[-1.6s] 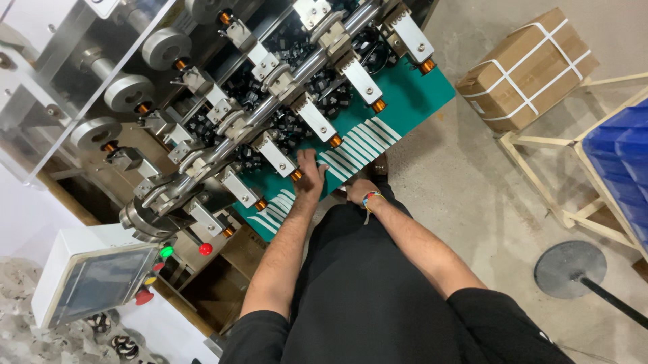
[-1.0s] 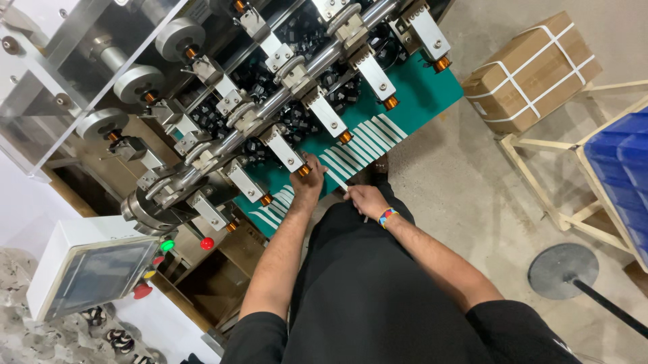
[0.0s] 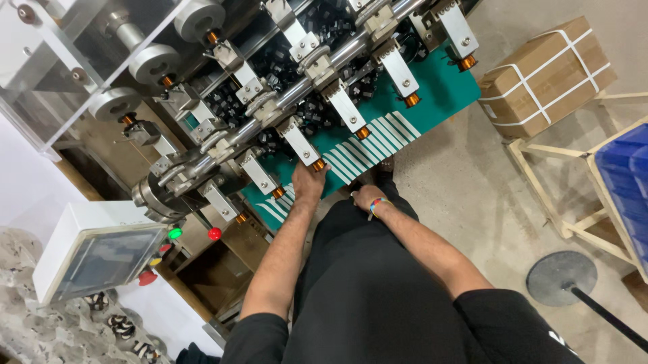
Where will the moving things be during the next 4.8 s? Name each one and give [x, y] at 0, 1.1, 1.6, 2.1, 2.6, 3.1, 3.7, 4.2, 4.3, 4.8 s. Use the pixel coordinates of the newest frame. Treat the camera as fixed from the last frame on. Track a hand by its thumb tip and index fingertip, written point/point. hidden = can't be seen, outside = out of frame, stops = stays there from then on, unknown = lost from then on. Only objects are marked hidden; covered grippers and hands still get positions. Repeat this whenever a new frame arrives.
roll of white tape: [355, 194] [344, 208] [341, 197] [339, 203] [335, 219] [334, 202] [328, 209] [346, 204] [330, 199] [247, 168]
left hand: [334, 160]/[314, 151] [341, 196]/[330, 194] [325, 181]/[306, 164] [315, 167]/[309, 166] [338, 213]/[325, 204] [309, 176]/[293, 163] [306, 176]/[298, 174] [313, 212]/[306, 205] [320, 230]/[316, 228] [309, 239]/[308, 241]
right hand: [343, 190]/[347, 201] [337, 210]/[335, 213] [326, 196]/[333, 196] [330, 191]/[331, 204] [326, 225]/[328, 216] [319, 197]/[329, 207] [327, 201]/[325, 213] [336, 219]/[337, 208] [334, 212]/[327, 201] [287, 167]/[270, 159]

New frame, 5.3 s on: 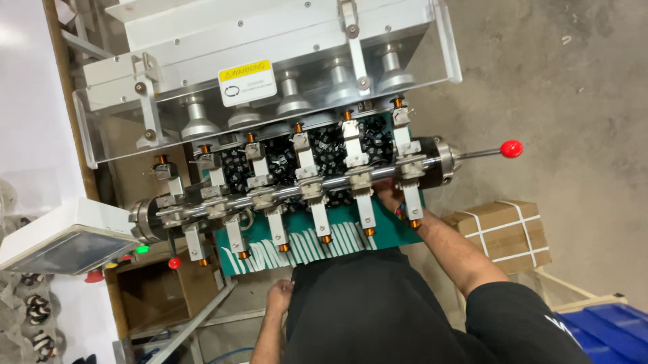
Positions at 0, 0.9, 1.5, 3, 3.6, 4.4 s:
black-handled scissors: hidden [501, 145] [461, 174] [430, 210] [342, 183] [289, 188]
left hand: [295, 273]/[292, 273] [393, 137]/[387, 137] [398, 122]/[393, 119] [374, 136]/[369, 140] [292, 146]/[288, 149] [258, 163]/[249, 167]
right hand: [381, 186]/[380, 174] [505, 170]/[498, 121] [476, 187]/[457, 160] [445, 221]/[428, 196] [354, 192]/[347, 165] [301, 202]/[293, 165]

